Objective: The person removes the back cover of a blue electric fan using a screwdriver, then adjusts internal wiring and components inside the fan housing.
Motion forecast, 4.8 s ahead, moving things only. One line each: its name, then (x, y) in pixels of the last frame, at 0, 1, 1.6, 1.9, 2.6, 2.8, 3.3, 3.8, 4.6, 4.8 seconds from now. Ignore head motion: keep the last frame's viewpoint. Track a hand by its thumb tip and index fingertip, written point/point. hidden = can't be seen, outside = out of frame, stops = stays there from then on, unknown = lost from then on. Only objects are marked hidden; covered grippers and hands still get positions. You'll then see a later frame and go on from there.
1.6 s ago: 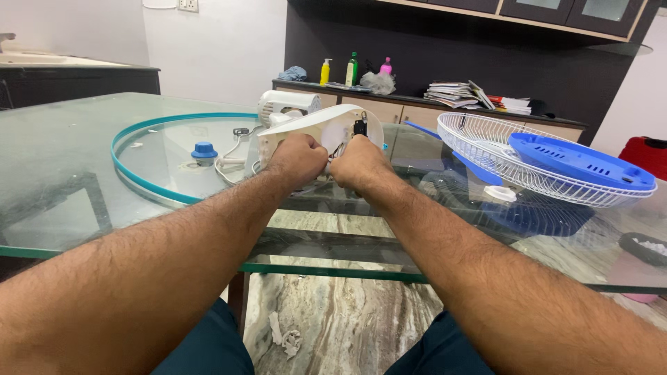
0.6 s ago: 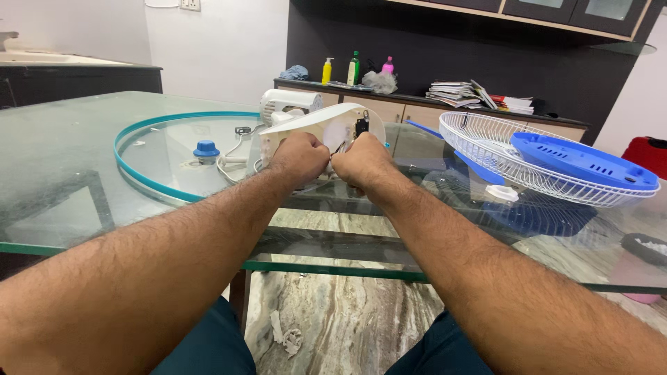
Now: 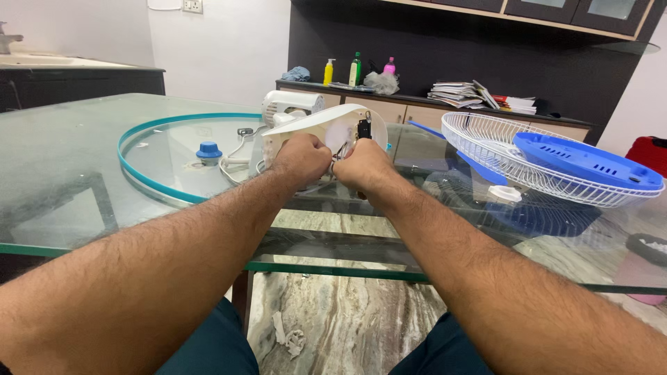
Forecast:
yellow-handled screwdriver: hidden (365, 195) hidden hidden hidden hidden (342, 167) (341, 167) (342, 161) (341, 161)

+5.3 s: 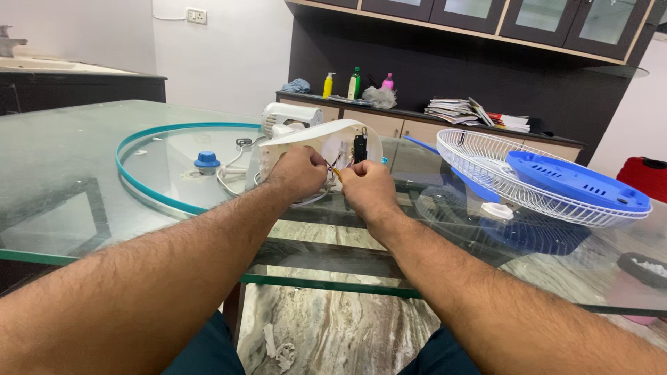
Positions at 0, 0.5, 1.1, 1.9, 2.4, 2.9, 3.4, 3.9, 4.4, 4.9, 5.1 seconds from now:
right hand: (342, 173)/(343, 178) (342, 173)/(342, 178) (341, 173)/(342, 178) (337, 172)/(340, 177) (332, 174)/(339, 178) (326, 176)/(334, 182) (332, 181)/(341, 185) stops

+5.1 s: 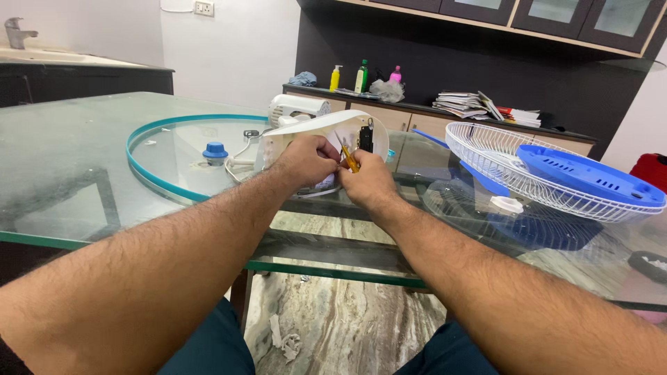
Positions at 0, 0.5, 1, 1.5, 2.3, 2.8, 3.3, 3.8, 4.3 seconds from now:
yellow-handled screwdriver: (352, 162) (369, 164) (439, 156) (435, 155) (404, 151) (390, 164) (383, 172) stops
left hand: (334, 166)/(334, 163) (333, 164)/(334, 164) (332, 166)/(335, 166) (333, 159)/(334, 158) (340, 153)/(337, 153) (375, 117)/(366, 87) (368, 146)/(347, 115) (360, 149)/(340, 124) (359, 148)/(340, 127)
right hand: (338, 172)/(343, 168) (363, 175)/(366, 178) (423, 159)/(421, 164) (419, 160)/(417, 165) (408, 152)/(399, 179) (397, 170)/(393, 178) (389, 178)/(391, 180) (391, 184)/(389, 191) (392, 184)/(389, 194)

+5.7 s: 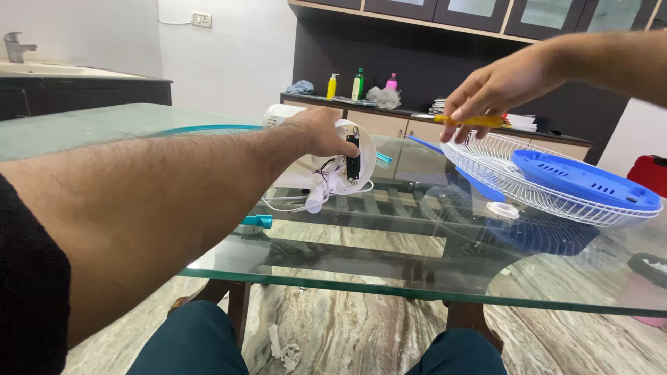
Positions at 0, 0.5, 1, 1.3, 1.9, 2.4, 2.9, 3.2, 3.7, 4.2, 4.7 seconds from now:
yellow-handled screwdriver: (468, 121) (497, 94) (565, 109) (544, 126) (488, 161) (398, 178) (393, 171) (391, 176) (402, 184) (476, 44) (417, 131)
right hand: (448, 116)/(441, 134) (479, 96)/(475, 113) (540, 114)/(540, 127) (516, 122)/(519, 134) (458, 159)/(460, 172) (397, 170)/(387, 176) (396, 172)/(383, 182) (395, 175)/(383, 187) (399, 172)/(386, 188) (473, 34)/(456, 53) (421, 137)/(409, 141)

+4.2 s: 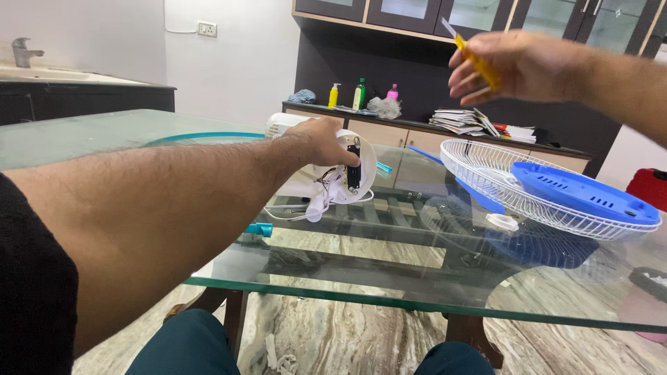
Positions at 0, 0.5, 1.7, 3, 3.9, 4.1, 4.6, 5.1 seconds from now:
yellow-handled screwdriver: (474, 59) (417, 143) (374, 160) (372, 161) (374, 162) (373, 162) (371, 163) (369, 157)
left hand: (355, 165)/(334, 136) (353, 168)/(335, 140) (357, 154)/(347, 133) stops
right hand: (471, 50)/(454, 67) (420, 148)/(409, 152) (375, 165)/(368, 179) (379, 166)/(367, 183) (381, 168)/(368, 185) (380, 168)/(367, 185) (381, 166)/(364, 183) (373, 161)/(363, 182)

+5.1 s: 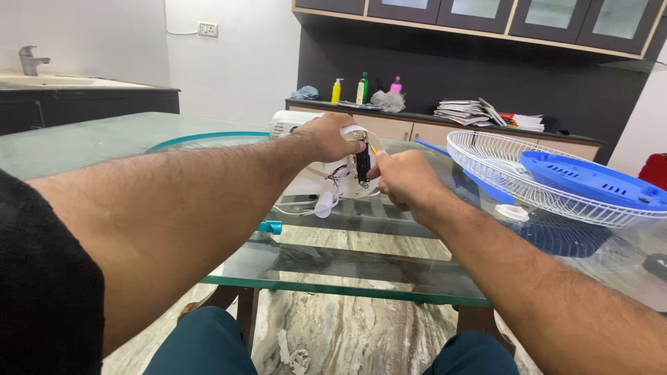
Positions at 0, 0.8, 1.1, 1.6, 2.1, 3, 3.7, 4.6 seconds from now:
right hand: (379, 155)/(370, 176) (380, 143)/(380, 150) (379, 144)/(381, 151) (380, 145)/(384, 153) (376, 145)/(381, 156) (376, 149)/(383, 165) (370, 159)/(389, 176) (381, 145)/(378, 150)

